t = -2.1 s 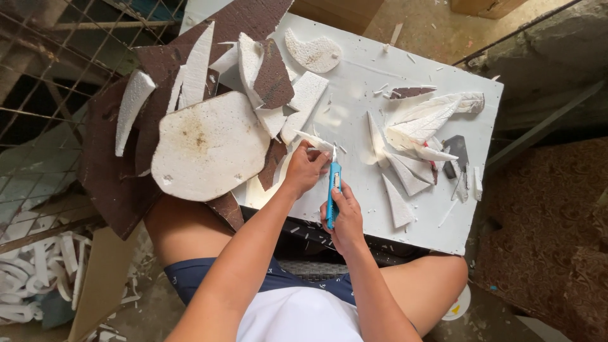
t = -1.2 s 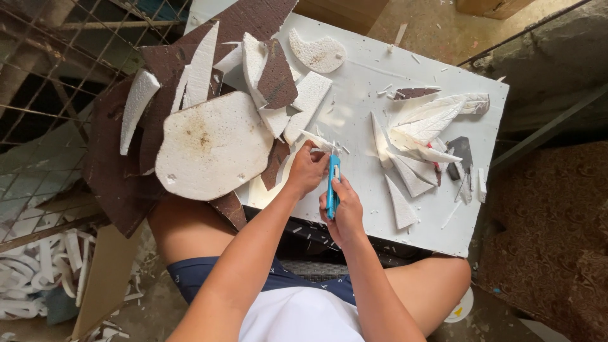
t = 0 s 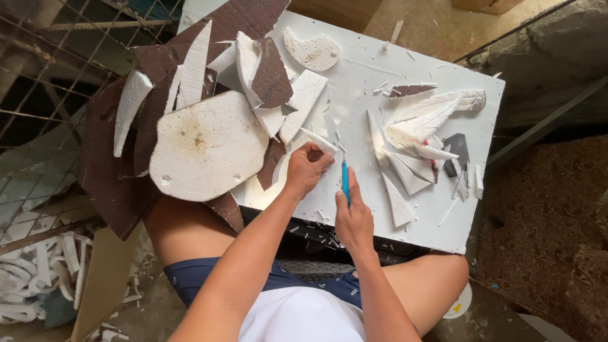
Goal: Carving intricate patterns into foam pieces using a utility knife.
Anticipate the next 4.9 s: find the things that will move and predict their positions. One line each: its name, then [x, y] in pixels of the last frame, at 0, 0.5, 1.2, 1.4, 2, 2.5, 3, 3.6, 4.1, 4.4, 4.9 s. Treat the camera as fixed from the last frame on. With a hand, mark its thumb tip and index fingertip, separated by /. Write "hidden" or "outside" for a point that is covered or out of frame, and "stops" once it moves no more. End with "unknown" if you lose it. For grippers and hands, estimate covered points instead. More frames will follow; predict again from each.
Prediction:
blue utility knife: [345, 183] [339, 184] [378, 168] [401, 177] [388, 174] [364, 175] [343, 171] [343, 168] [347, 165] [349, 161] [353, 160]
small tapered white foam piece: [319, 140] [319, 143] [342, 154] [363, 160] [352, 157] [325, 136] [323, 139] stops
left hand: [332, 158]/[328, 152] [332, 158]/[327, 154] [339, 168]/[340, 163] [341, 152]/[343, 137] [352, 178]/[347, 165] [323, 143]/[321, 140] stops
right hand: [339, 193]/[349, 168] [333, 195]/[342, 171] [347, 174]/[359, 179] [364, 178]/[373, 183] [356, 173]/[368, 179] [357, 180]/[363, 171] [338, 181]/[345, 164] [343, 179]/[350, 163] [348, 176]/[355, 159] [350, 171]/[356, 154] [354, 171]/[360, 153]

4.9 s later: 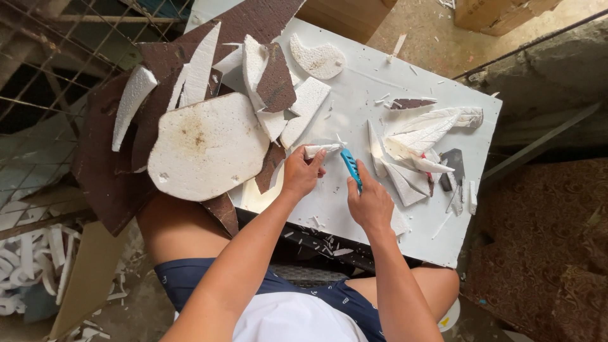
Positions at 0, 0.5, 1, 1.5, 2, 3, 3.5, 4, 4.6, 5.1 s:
blue utility knife: [351, 169] [342, 180] [333, 179] [335, 173] [338, 171] [380, 149] [373, 144] [354, 142] [353, 232] [336, 185]
small tapered white foam piece: [323, 149] [324, 147] [324, 147] [323, 147] [323, 148] [329, 149] [328, 154] [326, 156] [333, 147] [338, 146]
right hand: [352, 180]/[359, 163] [341, 194]/[345, 171] [333, 192]/[338, 172] [336, 185]/[340, 165] [339, 184]/[343, 164] [355, 157]/[367, 153] [351, 156]/[361, 153] [337, 156]/[346, 157] [351, 241]/[344, 247] [338, 188]/[336, 176]

